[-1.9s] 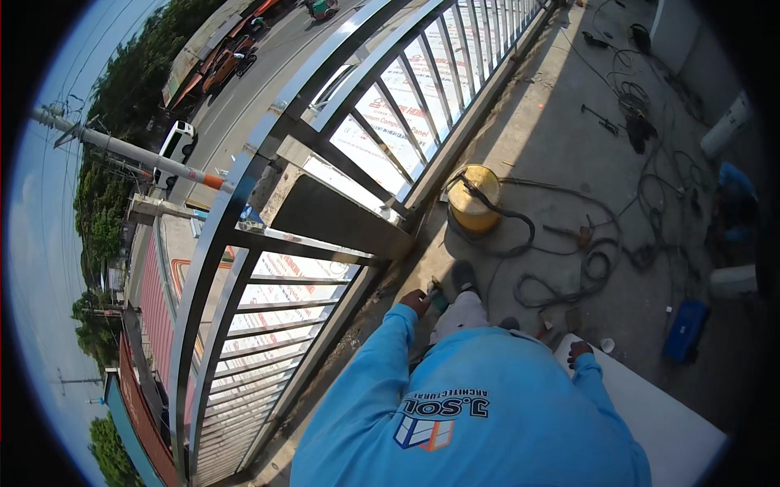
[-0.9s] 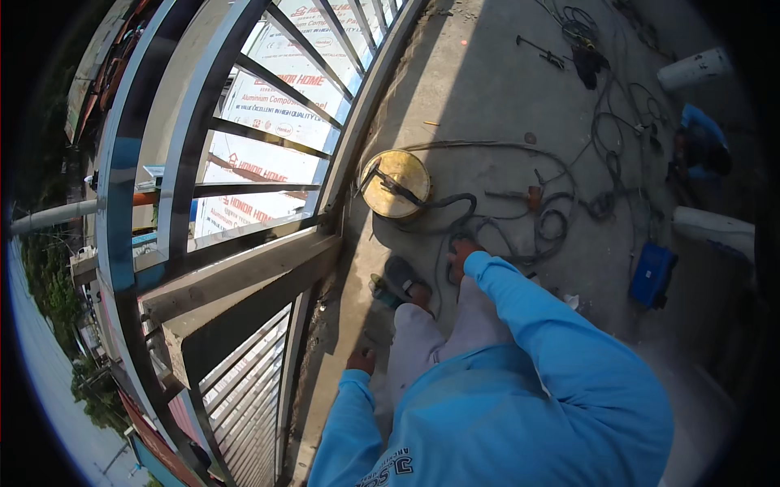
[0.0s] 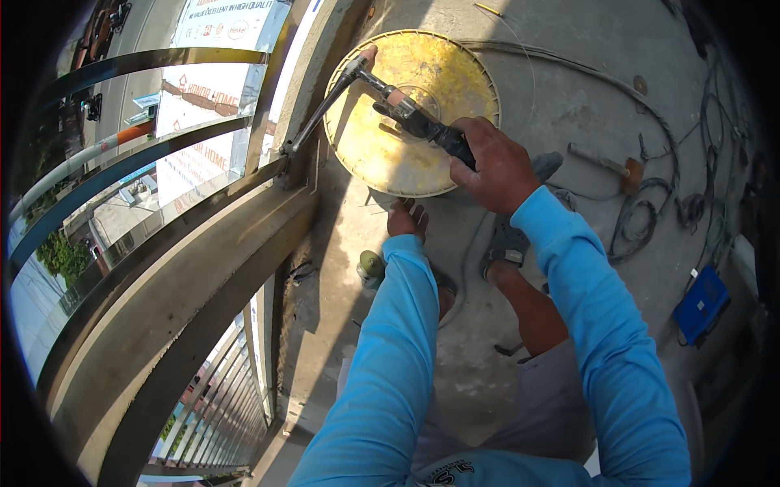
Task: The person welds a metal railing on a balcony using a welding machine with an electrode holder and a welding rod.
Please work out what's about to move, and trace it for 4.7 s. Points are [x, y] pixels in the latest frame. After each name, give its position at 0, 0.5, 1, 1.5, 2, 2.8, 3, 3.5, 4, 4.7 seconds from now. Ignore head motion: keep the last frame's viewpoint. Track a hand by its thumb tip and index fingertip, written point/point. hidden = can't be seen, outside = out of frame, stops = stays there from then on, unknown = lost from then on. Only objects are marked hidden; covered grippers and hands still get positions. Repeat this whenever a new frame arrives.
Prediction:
black TIG welding torch: [405, 110] [705, 323] hidden hidden hidden hidden hidden hidden hidden hidden
thin metal filler rod: [531, 83] [360, 432] outside hidden hidden hidden hidden hidden hidden hidden
left hand: [396, 199]/[406, 196] [249, 384]/[257, 371] outside unknown
right hand: [459, 164]/[464, 135] [665, 353]/[657, 331] unknown

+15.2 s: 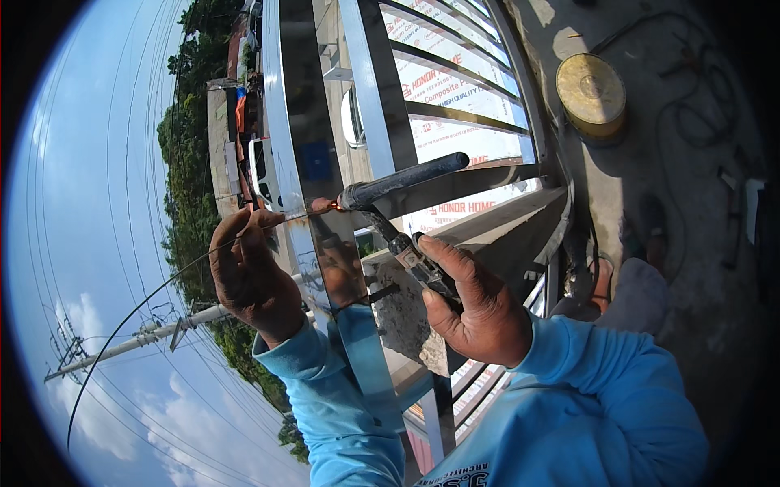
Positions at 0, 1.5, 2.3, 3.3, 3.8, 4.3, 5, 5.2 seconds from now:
right hand: [434, 297]/[427, 239] [431, 298]/[418, 238] [428, 299]/[417, 241] [426, 302]/[414, 242] [425, 303]/[415, 243] [426, 302]/[414, 243] [425, 305]/[412, 244] [427, 299]/[419, 240]

